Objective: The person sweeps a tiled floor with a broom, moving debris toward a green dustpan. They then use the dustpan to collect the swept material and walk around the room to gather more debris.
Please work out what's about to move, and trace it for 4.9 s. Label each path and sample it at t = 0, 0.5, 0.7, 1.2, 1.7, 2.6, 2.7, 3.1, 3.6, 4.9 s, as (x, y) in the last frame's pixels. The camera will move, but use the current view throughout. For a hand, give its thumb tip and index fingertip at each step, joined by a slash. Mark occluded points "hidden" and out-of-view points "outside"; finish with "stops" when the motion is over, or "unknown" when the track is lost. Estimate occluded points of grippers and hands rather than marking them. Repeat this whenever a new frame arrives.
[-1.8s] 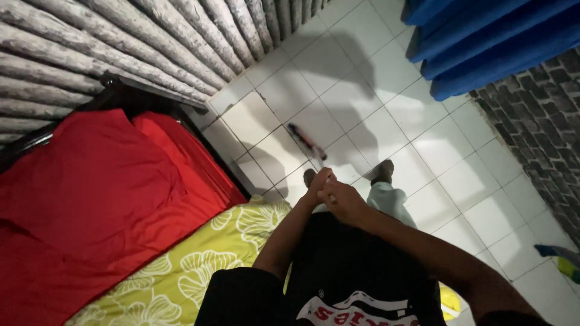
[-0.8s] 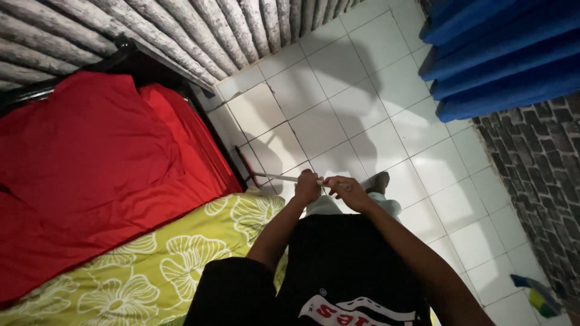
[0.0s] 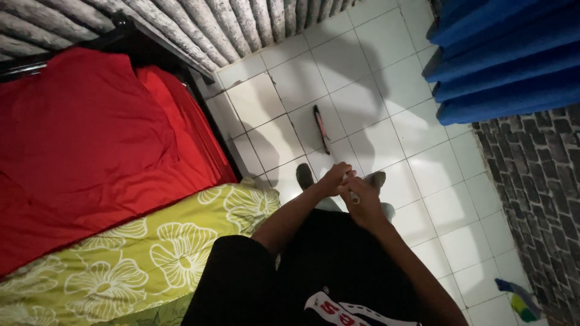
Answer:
pink and black broom with white handle: (327, 142) (267, 162) (269, 167) (333, 134) (327, 143) (385, 178) (391, 183) (348, 226) (353, 212) (358, 227)
left hand: (353, 183)/(350, 174) (316, 178)/(314, 180) (316, 181)/(310, 181) (370, 177)/(365, 176) (374, 178)/(367, 183) (411, 191)/(409, 192) (420, 201)/(417, 200) (396, 225)/(390, 218) (396, 200)/(396, 199) (406, 222)/(399, 214)
right hand: (336, 188)/(341, 191) (322, 184)/(321, 188) (318, 180)/(317, 185) (378, 179)/(375, 180) (391, 187)/(386, 192) (455, 231)/(451, 237) (460, 239)/(455, 245) (435, 249)/(431, 255) (421, 215)/(423, 217) (415, 239)/(415, 242)

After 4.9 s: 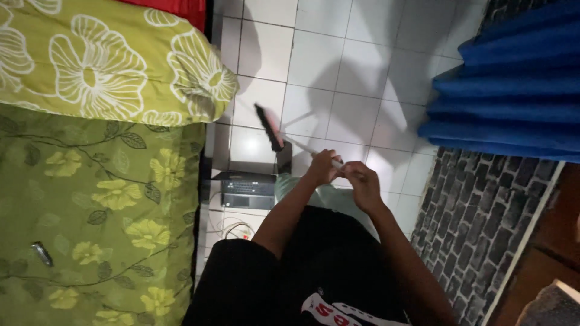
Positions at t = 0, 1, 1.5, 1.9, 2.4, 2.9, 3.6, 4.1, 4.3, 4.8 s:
pink and black broom with white handle: (295, 143) (329, 207) (337, 231) (361, 200) (403, 230) (377, 275) (408, 285) (397, 254) (415, 201) (430, 162)
left hand: (340, 173)/(338, 163) (372, 209)/(371, 204) (385, 234)/(380, 235) (405, 202)/(404, 194) (447, 212)/(445, 216) (403, 244)/(401, 242) (445, 269)/(444, 270) (430, 225)/(425, 223) (456, 172)/(453, 172) (470, 148)/(463, 155)
right hand: (345, 166)/(343, 171) (392, 225)/(386, 230) (396, 286)/(401, 292) (432, 227)/(431, 231) (497, 262)/(497, 258) (418, 264)/(422, 267) (478, 310)/(485, 312) (456, 246)/(455, 247) (493, 202)/(496, 204) (514, 186)/(527, 191)

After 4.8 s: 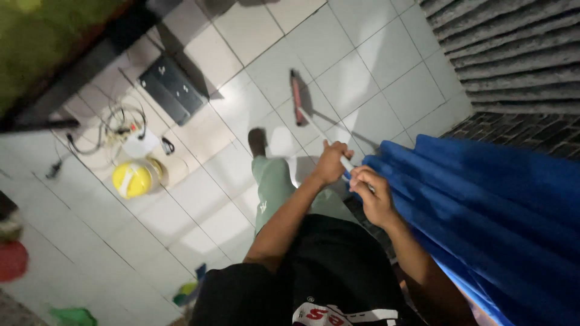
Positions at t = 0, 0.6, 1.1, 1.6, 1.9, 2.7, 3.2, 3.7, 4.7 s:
pink and black broom with white handle: (314, 126) (249, 28) (299, 59) outside outside outside outside outside outside
left hand: (354, 152)/(346, 157) (263, 84)/(272, 83) (297, 123)/(294, 124) (262, 64)/(263, 64) outside outside outside (313, 15)/(308, 15) outside
right hand: (351, 178)/(357, 191) (277, 63)/(278, 73) (300, 103)/(287, 104) (266, 48)/(255, 46) outside outside outside outside outside

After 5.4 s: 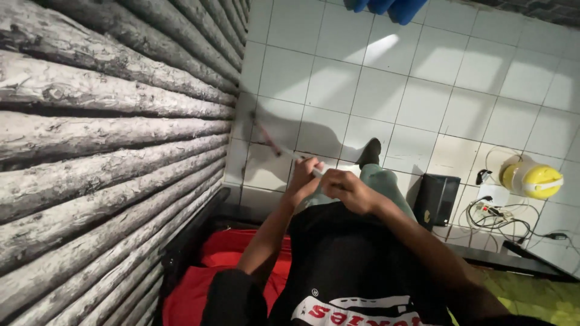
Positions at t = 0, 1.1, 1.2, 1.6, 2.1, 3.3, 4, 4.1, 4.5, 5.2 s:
pink and black broom with white handle: (287, 151) (378, 102) (397, 95) (364, 71) (305, 56) (338, 75) (353, 100) (375, 105) (427, 116) outside
left hand: (325, 164)/(318, 172) (414, 126)/(408, 130) (427, 124)/(419, 127) (407, 118)/(396, 121) (349, 79)/(343, 76) (222, 223)/(219, 226) (356, 78)/(343, 87) (339, 113)/(331, 117) (354, 136)/(348, 138) (357, 25)/(342, 19)
right hand: (324, 188)/(329, 196) (449, 125)/(448, 133) (463, 126)/(463, 138) (436, 138)/(458, 133) (335, 115)/(336, 100) (393, 136)/(383, 127) (408, 144)/(398, 133) (437, 154)/(425, 143) (474, 174)/(463, 164) (346, 59)/(339, 56)

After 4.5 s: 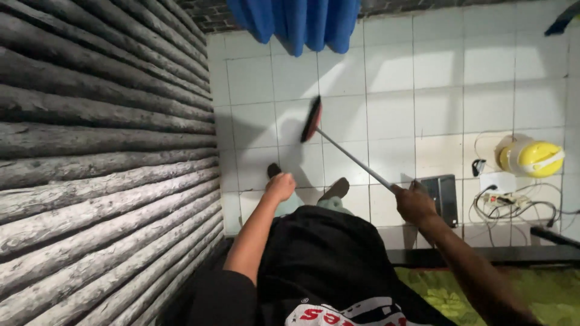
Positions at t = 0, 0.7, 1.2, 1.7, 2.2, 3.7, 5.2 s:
pink and black broom with white handle: (344, 152) (222, 73) (271, 84) (235, 45) (314, 101) (293, 115) (312, 86)
left hand: (293, 183)/(291, 184) (261, 95)/(254, 90) (302, 145)/(306, 140) (257, 99)/(262, 85) (188, 90)/(191, 91) (233, 125)/(233, 129) (267, 112)/(270, 114)
right hand: (400, 196)/(391, 187) (267, 120)/(264, 117) (291, 131)/(289, 123) (273, 93)/(271, 90) (318, 171)/(322, 162) (253, 147)/(253, 151) (249, 114)/(258, 124)

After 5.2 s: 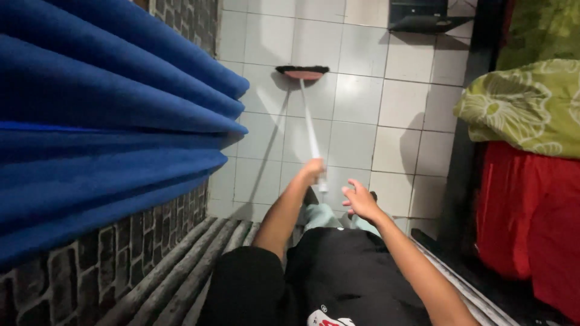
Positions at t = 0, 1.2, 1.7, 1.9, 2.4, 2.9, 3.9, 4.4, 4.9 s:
pink and black broom with white handle: (308, 120) (315, 71) (297, 48) (268, 65) (274, 94) (313, 145) (276, 136) (280, 53) (254, 38)
blue curtain: (104, 122) (104, 122) (42, 116) (39, 132) (1, 131) (41, 111) stops
left hand: (328, 170)/(326, 168) (305, 134)/(308, 139) (220, 82)/(219, 78) (194, 113)/(188, 136) (191, 192)/(186, 197) (253, 175)/(252, 173) (271, 182)/(274, 187) (274, 119)/(272, 119) (237, 100)/(235, 109)
right hand: (344, 189)/(349, 181) (332, 119)/(331, 122) (349, 89)/(351, 99) (323, 92)/(327, 103) (325, 121)/(332, 124) (346, 218)/(346, 222) (282, 182)/(279, 183) (345, 156)/(341, 162) (323, 118)/(322, 116)

